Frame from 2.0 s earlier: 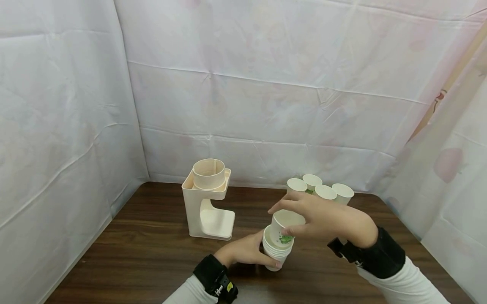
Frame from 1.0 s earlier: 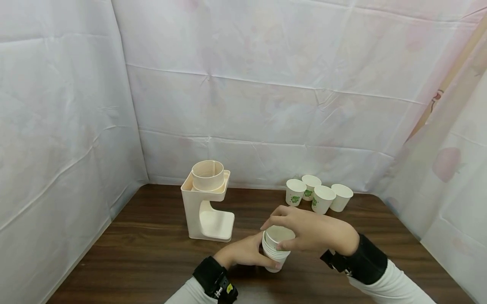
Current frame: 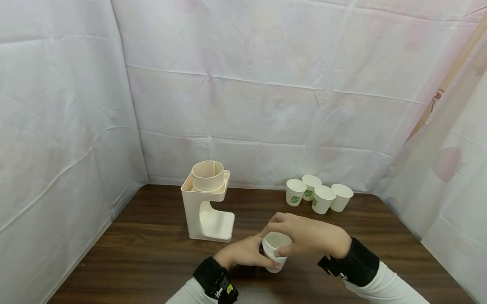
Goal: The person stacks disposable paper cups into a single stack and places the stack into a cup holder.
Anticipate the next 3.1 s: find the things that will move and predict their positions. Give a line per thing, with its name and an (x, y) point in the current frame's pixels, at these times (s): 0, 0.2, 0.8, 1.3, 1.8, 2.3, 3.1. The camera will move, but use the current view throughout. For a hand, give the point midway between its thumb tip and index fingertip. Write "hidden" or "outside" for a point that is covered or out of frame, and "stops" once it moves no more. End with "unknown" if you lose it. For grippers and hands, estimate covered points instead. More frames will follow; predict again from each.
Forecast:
right hand: (269, 249) (269, 249) (269, 250) (273, 240) (282, 232) (292, 222) (306, 207)

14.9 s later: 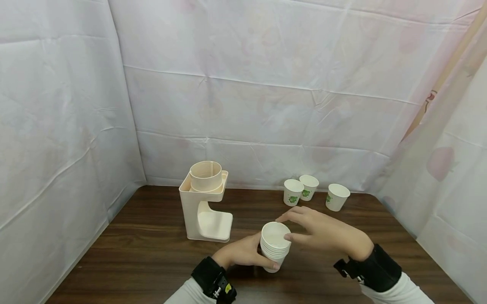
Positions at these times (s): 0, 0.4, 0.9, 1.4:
right hand: (281, 232) (292, 221) (298, 213) unknown

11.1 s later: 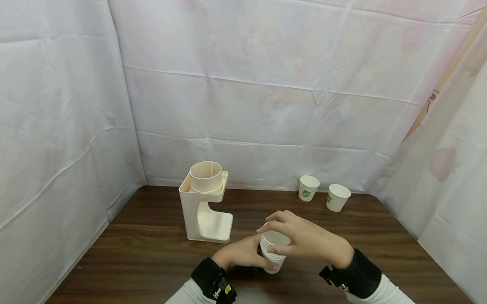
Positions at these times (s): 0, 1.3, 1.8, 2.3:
right hand: (263, 244) (267, 242) (280, 237) (295, 227)

